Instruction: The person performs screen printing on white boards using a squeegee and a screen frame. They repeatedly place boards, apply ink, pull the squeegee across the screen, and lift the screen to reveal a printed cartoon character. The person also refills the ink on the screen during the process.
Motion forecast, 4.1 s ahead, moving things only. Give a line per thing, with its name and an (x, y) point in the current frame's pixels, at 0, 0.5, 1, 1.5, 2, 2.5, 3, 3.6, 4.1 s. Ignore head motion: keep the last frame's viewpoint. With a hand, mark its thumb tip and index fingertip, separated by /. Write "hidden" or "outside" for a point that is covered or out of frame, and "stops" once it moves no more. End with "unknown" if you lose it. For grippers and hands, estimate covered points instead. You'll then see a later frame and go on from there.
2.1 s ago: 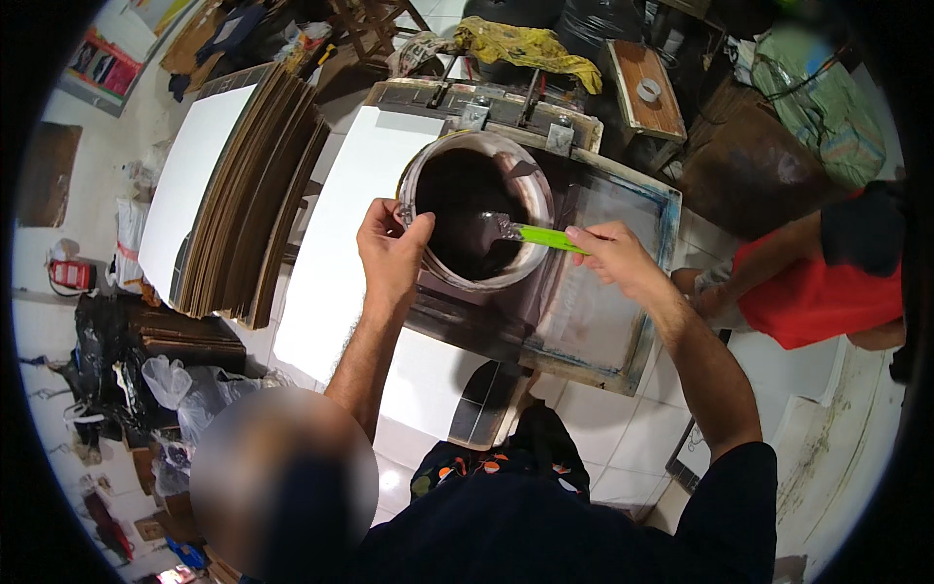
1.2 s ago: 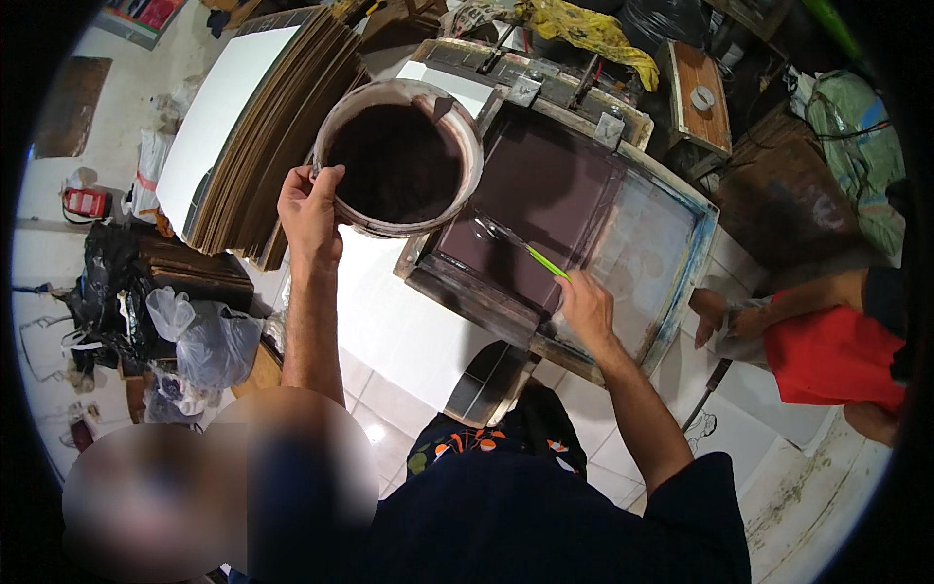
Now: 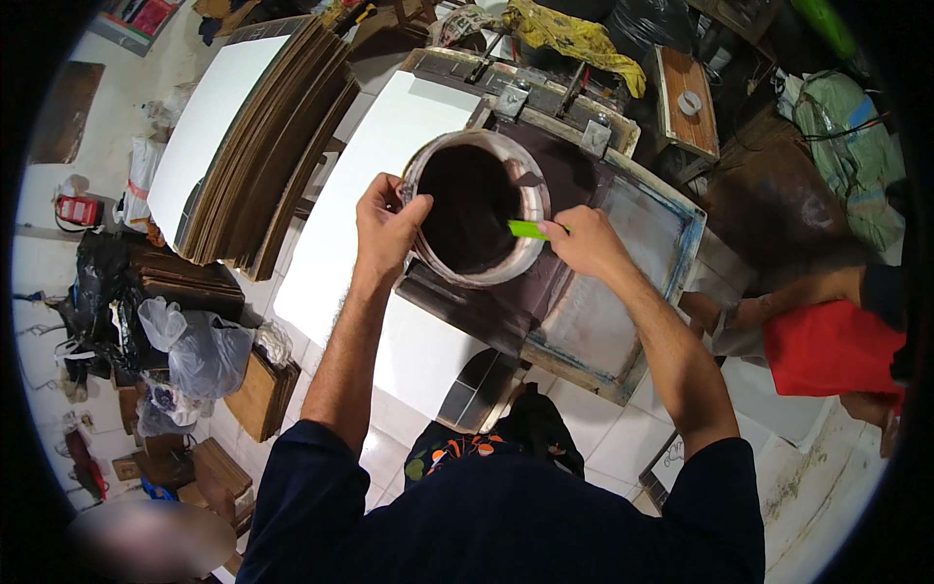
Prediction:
white ink bucket: (476, 207) (466, 200) (412, 152) (440, 153) (509, 189) (535, 449) (438, 444) (442, 440) (463, 504)
green-handled spatula: (520, 228) (532, 210) (551, 265) (574, 283) (559, 211) (604, 444) (473, 450) (462, 454) (457, 517)
left hand: (424, 194)/(410, 198) (408, 203)/(394, 204) (354, 168)/(340, 171) (383, 146)/(369, 148) (468, 162)/(449, 159) (500, 406)/(495, 394) (420, 429)/(425, 417) (438, 428)/(449, 420) (377, 350)/(377, 341)
right hand: (542, 226)/(558, 240) (590, 216)/(592, 248) (594, 289)/(599, 292) (609, 307)/(609, 318) (585, 220)/(610, 213) (703, 514)/(707, 500) (434, 493)/(432, 488) (418, 456)/(420, 447) (448, 499)/(451, 495)

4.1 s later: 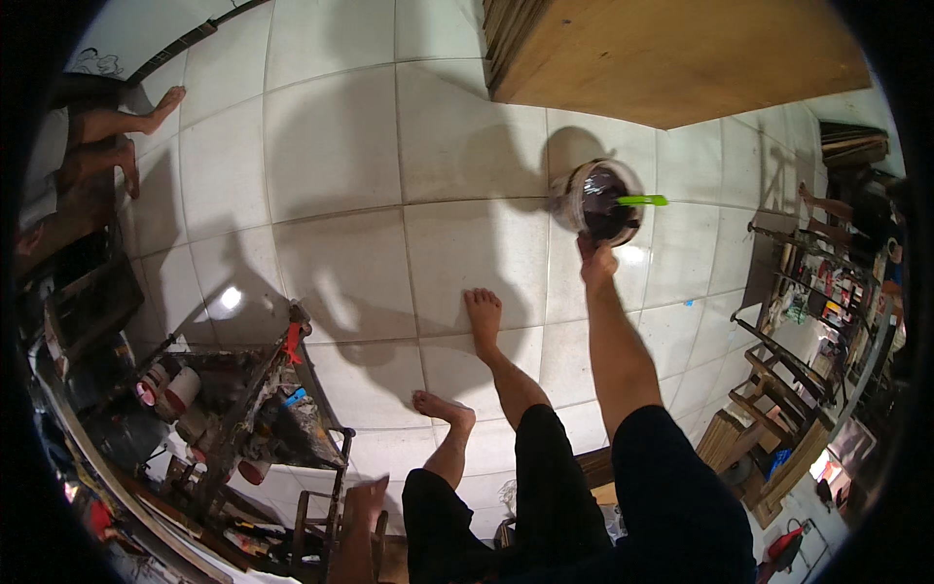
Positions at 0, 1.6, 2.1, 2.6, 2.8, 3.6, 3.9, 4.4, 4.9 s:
wooden squeegee: hidden (157, 540) (115, 505) (113, 507) (115, 500) (136, 521) (171, 538) (153, 552) (125, 519)
hinged screen printing frame: (80, 474) (80, 474) (80, 474) (80, 474) (80, 474) (80, 474) (80, 474) (121, 492) (123, 502)
left hand: (386, 482)/(381, 482) (228, 533)/(219, 555) (232, 536)/(226, 555) (229, 540)/(224, 558) (231, 538)/(226, 556) (229, 538)/(221, 557) (227, 536)/(217, 557) (227, 547)/(212, 563) (224, 554)/(217, 563)
right hand: (603, 236)/(595, 229) (163, 523)/(154, 522) (117, 484)/(113, 489) (114, 486)/(112, 492) (116, 477)/(115, 486) (137, 499)/(134, 506) (182, 522)/(172, 530) (154, 534)/(149, 534) (127, 498)/(123, 501)

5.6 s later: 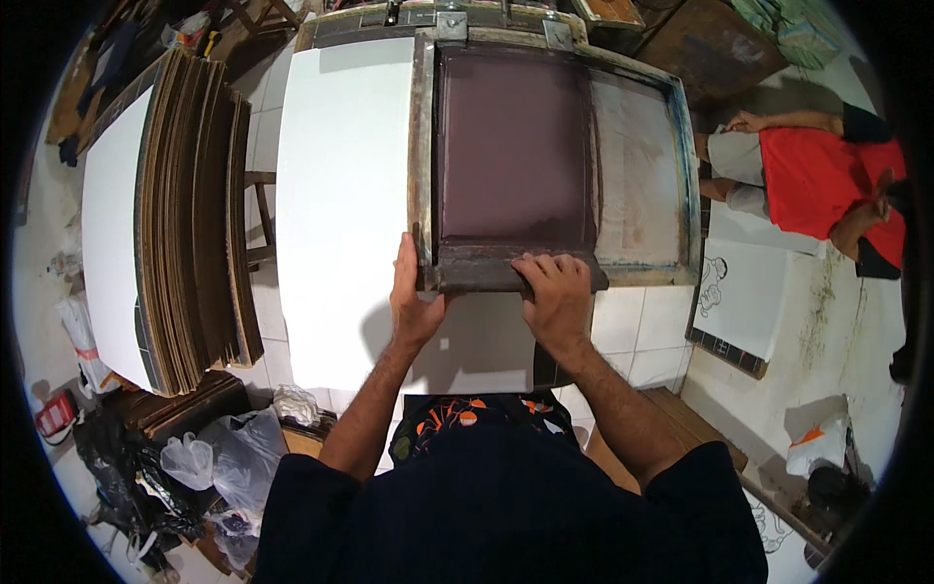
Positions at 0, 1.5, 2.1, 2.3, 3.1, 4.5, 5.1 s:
hinged screen printing frame: (555, 164) outside outside outside outside outside outside
white board with dark border: (117, 226) (113, 220) (113, 231) (124, 261) (341, 239) (435, 198) (435, 186)
left hand: (455, 284)/(407, 234) (150, 353)/(138, 350) (153, 354)/(150, 323) (194, 351)/(191, 316) (254, 370)/(262, 383) (312, 289)/(276, 292) (399, 116)/(357, 87)

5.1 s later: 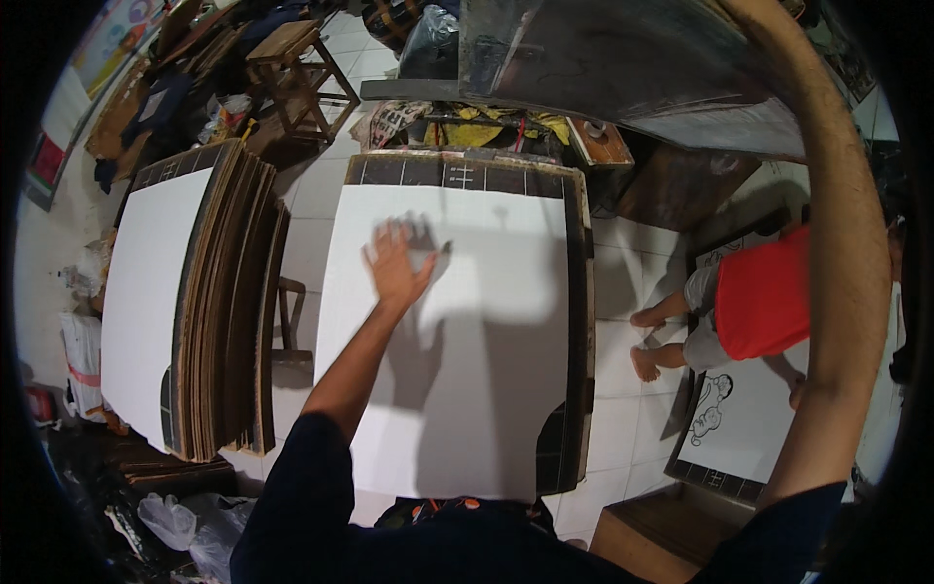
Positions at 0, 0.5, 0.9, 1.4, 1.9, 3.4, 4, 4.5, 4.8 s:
wooden squeegee: hidden hidden hidden (615, 337) (529, 365) (536, 228) (532, 257) (531, 322) (527, 385)
hinged screen printing frame: (628, 66) (624, 140) (616, 207) (599, 290) (560, 311) stops
white board with dark border: (452, 321) (455, 319) (458, 319) (448, 345) stops
left hand: (431, 259)/(397, 228) (514, 204)/(490, 177) (504, 199)/(480, 166) (422, 365)/(469, 331) (462, 402)/(430, 380) (470, 423)/(430, 378) (471, 420)/(432, 376) (471, 416)/(433, 371) (473, 409)/(435, 367)

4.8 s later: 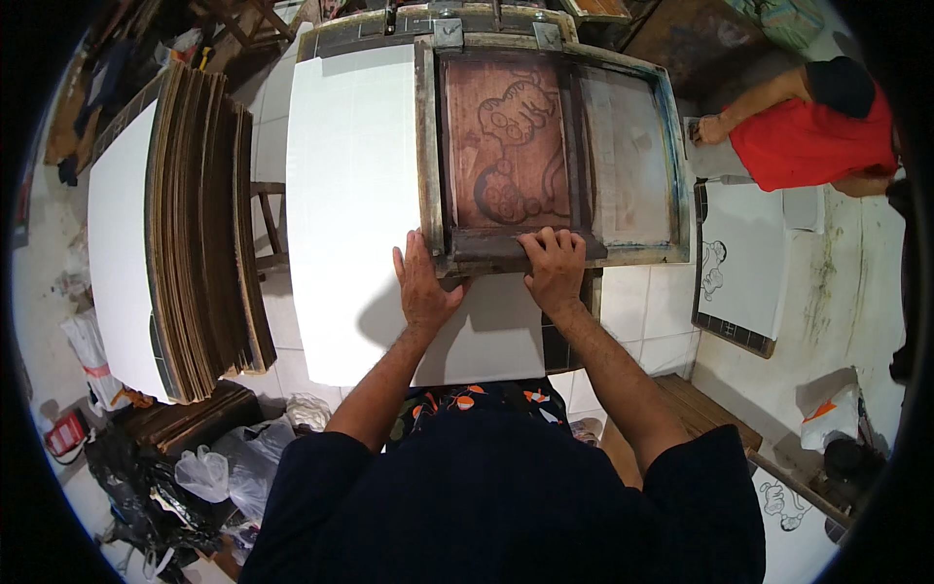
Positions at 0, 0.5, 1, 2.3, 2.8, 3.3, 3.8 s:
wooden squeegee: (525, 245) (533, 211) (519, 103) hidden hidden hidden hidden
hinged screen printing frame: (555, 153) (557, 155) (548, 153) outside outside outside outside
white board with dark border: (124, 237) (124, 237) (124, 237) (124, 237) (135, 304) (148, 281) (235, 277)
left hand: (468, 277)/(418, 234) (457, 278)/(412, 229) (459, 285)/(413, 237) (196, 294)/(191, 281) (186, 372)/(174, 354) (211, 364)/(207, 324) (193, 422)/(208, 429)
right hand: (531, 268)/(524, 242) (531, 218)/(531, 201) (515, 109)/(517, 92) outside unknown

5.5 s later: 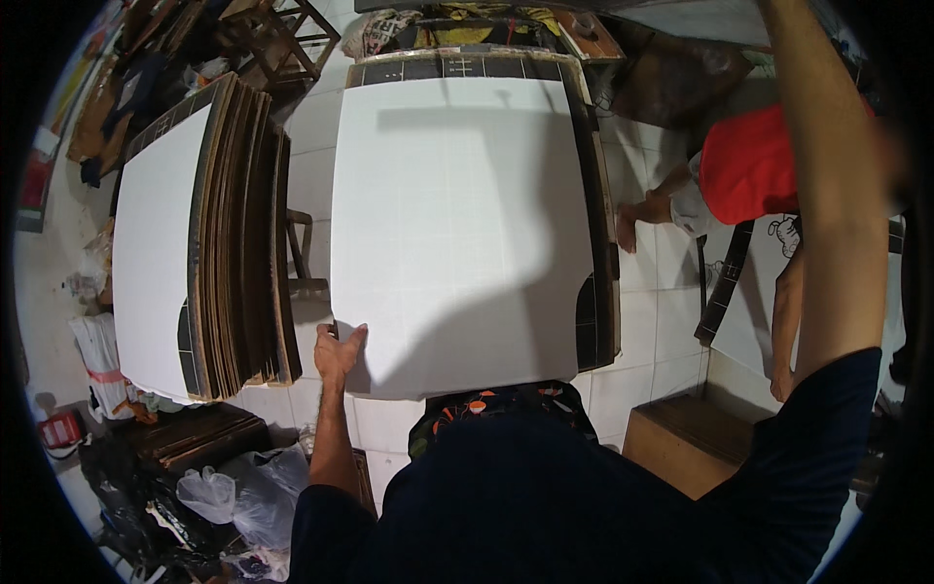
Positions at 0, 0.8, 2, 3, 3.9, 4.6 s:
wooden squeegee: hidden (562, 232) (539, 147) (553, 254) (551, 197) (559, 247)
hinged screen printing frame: (642, 12) (579, 173) (570, 177) stops
left hand: (362, 328)/(329, 327) (461, 256)/(489, 259) (498, 311)/(458, 262) (496, 291)/(459, 246) stops
right hand: outside (539, 242)/(559, 222) (542, 146)/(537, 133) (560, 272)/(553, 248) (549, 199)/(550, 187) (565, 256)/(558, 237)

